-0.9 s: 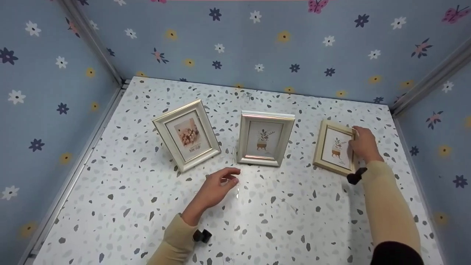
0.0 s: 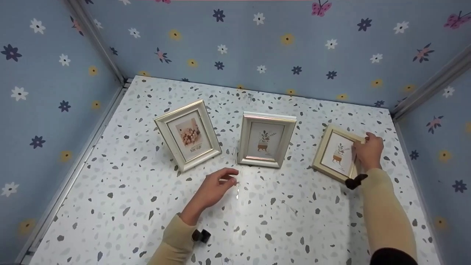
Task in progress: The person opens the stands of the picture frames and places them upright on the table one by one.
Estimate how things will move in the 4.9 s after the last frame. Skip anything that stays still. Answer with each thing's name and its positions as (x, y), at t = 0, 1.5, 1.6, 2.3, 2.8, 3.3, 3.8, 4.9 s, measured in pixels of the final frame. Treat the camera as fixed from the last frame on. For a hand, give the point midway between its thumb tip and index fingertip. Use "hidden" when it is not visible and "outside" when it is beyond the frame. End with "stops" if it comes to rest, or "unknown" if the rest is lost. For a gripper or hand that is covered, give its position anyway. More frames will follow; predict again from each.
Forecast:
light wooden picture frame: (339, 154) (333, 158) (333, 158) (332, 163) (329, 175) (320, 191) (315, 195) (321, 208)
left hand: (232, 173) (228, 172) (228, 172) (229, 171) (234, 172) (248, 176) (275, 202) (271, 197)
right hand: (356, 134) (356, 132) (356, 132) (360, 142) (362, 153) (351, 161) (345, 161) (341, 163)

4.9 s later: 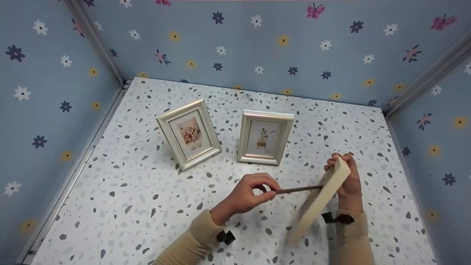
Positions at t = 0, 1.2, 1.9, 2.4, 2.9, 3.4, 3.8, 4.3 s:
light wooden picture frame: (319, 200) (330, 201) (330, 199) (328, 183) (335, 163) (341, 152) (342, 144) (340, 145)
left hand: (272, 190) (277, 199) (262, 187) (249, 174) (236, 165) (217, 159) stops
right hand: (337, 157) (336, 153) (342, 156) (356, 153) (368, 146) (372, 140) (372, 132) (368, 130)

